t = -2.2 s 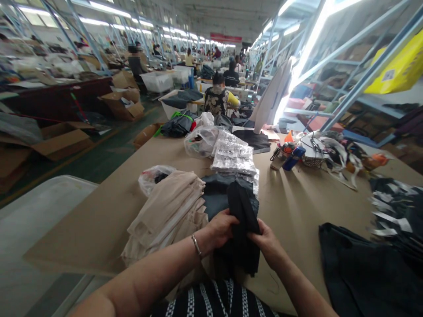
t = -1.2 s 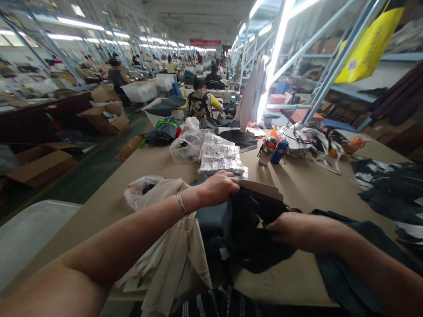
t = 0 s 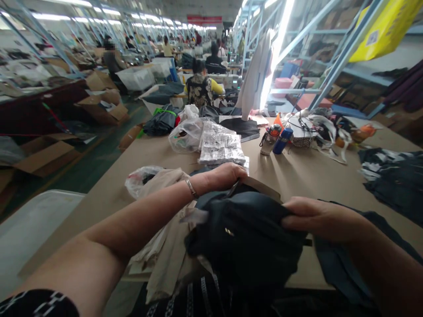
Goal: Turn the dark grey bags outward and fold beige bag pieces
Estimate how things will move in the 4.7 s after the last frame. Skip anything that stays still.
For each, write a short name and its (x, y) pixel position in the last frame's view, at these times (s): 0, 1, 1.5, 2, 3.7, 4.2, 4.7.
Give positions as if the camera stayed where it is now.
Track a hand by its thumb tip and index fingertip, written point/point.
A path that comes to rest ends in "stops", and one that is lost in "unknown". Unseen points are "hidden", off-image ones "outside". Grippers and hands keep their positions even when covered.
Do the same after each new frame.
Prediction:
dark grey bag: (248, 240) (287, 211) (274, 218) (288, 208) stops
dark grey bag: (205, 203) (221, 204) (224, 201) (223, 190) (256, 232) (247, 225) (252, 232)
left hand: (238, 186)/(240, 191) (219, 229)/(219, 227) (217, 207)/(213, 209) (224, 172)/(226, 171) (218, 223)/(227, 217) (218, 188)/(223, 193) (248, 185)/(251, 179)
right hand: (271, 232)/(283, 241) (313, 208)/(318, 220) (290, 219)/(291, 218) (234, 207)/(232, 205) unknown

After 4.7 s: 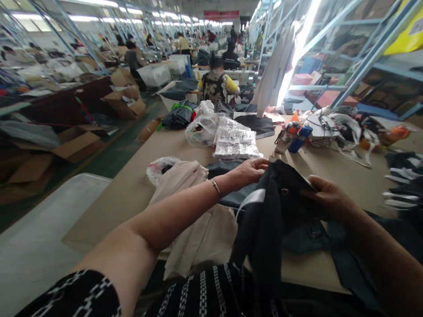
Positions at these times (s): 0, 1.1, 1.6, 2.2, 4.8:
dark grey bag: (271, 220) (291, 218) stops
dark grey bag: (228, 180) (228, 180) (223, 183) (229, 194) (258, 202)
left hand: (268, 176)/(270, 172) (215, 245)/(211, 241) (212, 214)/(214, 212) (209, 203)/(214, 208) (249, 167)/(250, 169)
right hand: (300, 192)/(303, 192) (231, 234)/(226, 227) (251, 191)/(248, 194) (261, 185)/(254, 187) (279, 182)/(280, 187)

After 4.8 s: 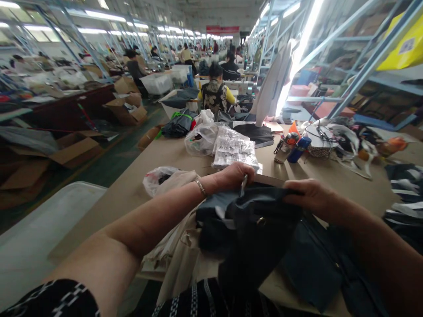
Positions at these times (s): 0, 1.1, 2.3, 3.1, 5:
dark grey bag: (258, 233) hidden (307, 243) (307, 243) hidden
dark grey bag: (213, 220) (213, 220) (225, 199) (259, 228) (307, 249)
left hand: (249, 184)/(249, 186) (199, 225)/(201, 223) (215, 192)/(220, 200) (245, 224)/(252, 221) (211, 210)/(210, 212)

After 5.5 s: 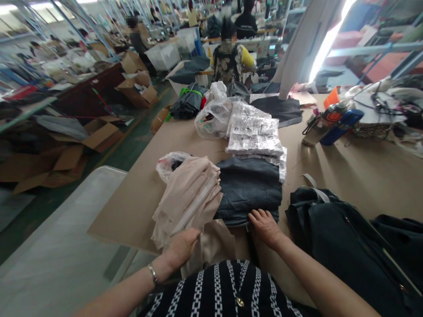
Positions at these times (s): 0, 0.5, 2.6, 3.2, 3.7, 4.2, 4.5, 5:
dark grey bag: (248, 189) (270, 181) (306, 264) hidden (379, 222) (364, 262) (360, 271) outside
dark grey bag: hidden hidden hidden hidden (248, 180) (248, 180) (248, 180) (250, 196)
beige fabric bag piece: (210, 245) (203, 227) (206, 248) stops
left hand: (196, 240)/(202, 235) (214, 202)/(218, 204) (249, 188)/(252, 192) (272, 178)/(277, 184) unknown
right hand: (256, 223)/(249, 217) (306, 184)/(303, 187) unknown

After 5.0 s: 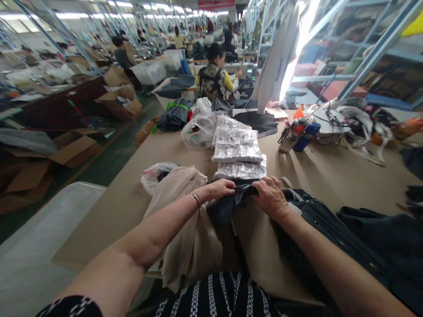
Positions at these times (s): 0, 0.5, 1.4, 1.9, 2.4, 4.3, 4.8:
dark grey bag: (235, 200) (261, 193) (256, 225) (264, 220) (261, 236) (241, 228) (254, 231)
left hand: (236, 194)/(234, 196) (239, 190)/(239, 196) (260, 237)/(271, 218) (232, 214)/(243, 208) (235, 184)/(237, 184) (235, 187)/(236, 193) unknown
right hand: (252, 195)/(250, 188) (278, 180)/(280, 185) (264, 215)/(265, 203) (295, 211)/(277, 211) unknown

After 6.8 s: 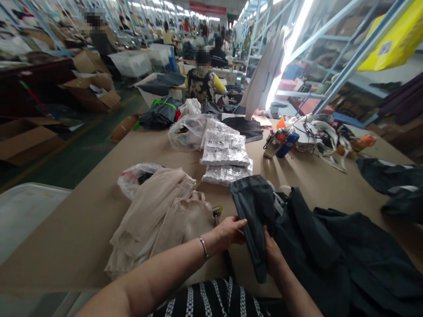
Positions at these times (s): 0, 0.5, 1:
dark grey bag: (254, 220) (251, 226) (246, 223)
left hand: (249, 219)/(248, 223) (246, 216)/(245, 215) (261, 215)/(259, 215)
right hand: (264, 225)/(253, 228) (251, 225)/(244, 230) (249, 227)/(249, 215)

